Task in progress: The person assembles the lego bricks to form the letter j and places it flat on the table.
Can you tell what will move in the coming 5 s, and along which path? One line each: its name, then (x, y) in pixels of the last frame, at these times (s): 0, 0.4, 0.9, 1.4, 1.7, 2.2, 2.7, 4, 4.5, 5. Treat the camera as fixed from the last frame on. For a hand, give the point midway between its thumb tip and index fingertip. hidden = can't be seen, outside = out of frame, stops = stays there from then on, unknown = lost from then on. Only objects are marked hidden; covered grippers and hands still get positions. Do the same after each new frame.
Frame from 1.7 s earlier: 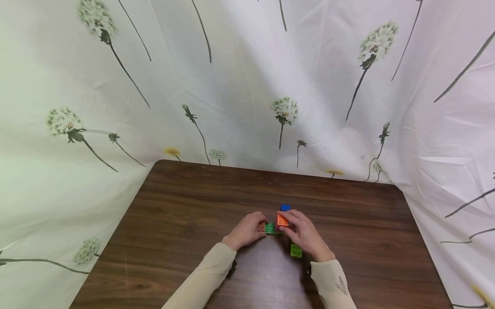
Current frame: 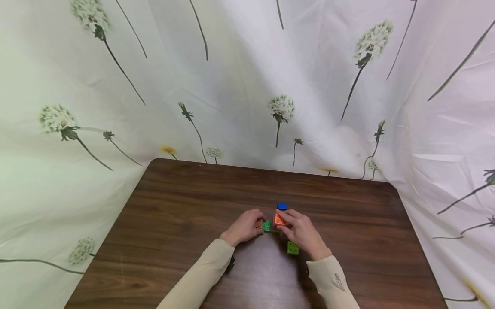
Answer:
right hand: (267, 220) (266, 220) (265, 219) (266, 220) (265, 221) (265, 219) (265, 220) (280, 243) (280, 249) (281, 249)

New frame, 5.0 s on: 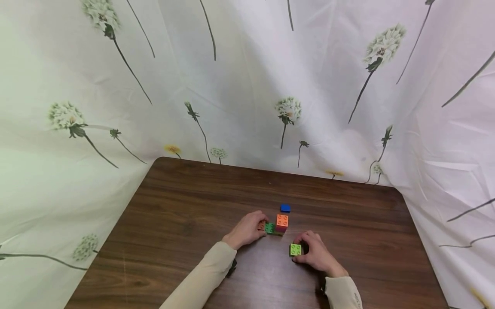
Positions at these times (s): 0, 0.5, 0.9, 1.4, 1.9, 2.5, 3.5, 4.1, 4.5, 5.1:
lime green lego brick: (295, 250) (298, 243) (298, 232) (291, 218) (285, 218) stops
right hand: (283, 252) (286, 244) (286, 230) (280, 217) (273, 217) stops

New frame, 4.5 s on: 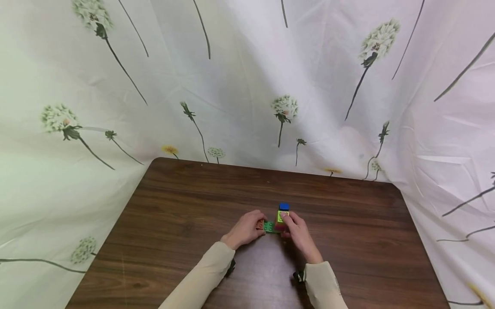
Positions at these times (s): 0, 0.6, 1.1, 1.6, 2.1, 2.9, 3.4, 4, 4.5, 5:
orange lego brick: hidden hidden hidden hidden hidden (286, 233) (288, 236) (294, 236) (297, 229) (297, 222)
lime green lego brick: (283, 217) (283, 217) (282, 217) (282, 217) (282, 217) (287, 226) (288, 228) (294, 229) (298, 221) (299, 215)
green, brown and magenta lego assembly: (271, 227) (271, 227) (271, 227) (271, 227) (271, 227) (274, 235) (276, 238) (281, 242) (286, 242) (286, 243)
left hand: (256, 226) (256, 227) (257, 226) (256, 226) (256, 227) (260, 235) (261, 237) (265, 240) stops
right hand: (271, 215) (271, 213) (271, 213) (271, 213) (267, 226) (272, 237) (272, 238) (279, 238) (284, 237) (286, 236)

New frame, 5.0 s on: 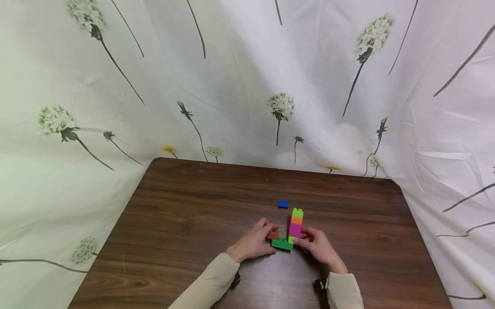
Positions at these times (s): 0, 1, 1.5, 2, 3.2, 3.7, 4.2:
right hand: (285, 235) (286, 234) (288, 211) (279, 203) (284, 203) stops

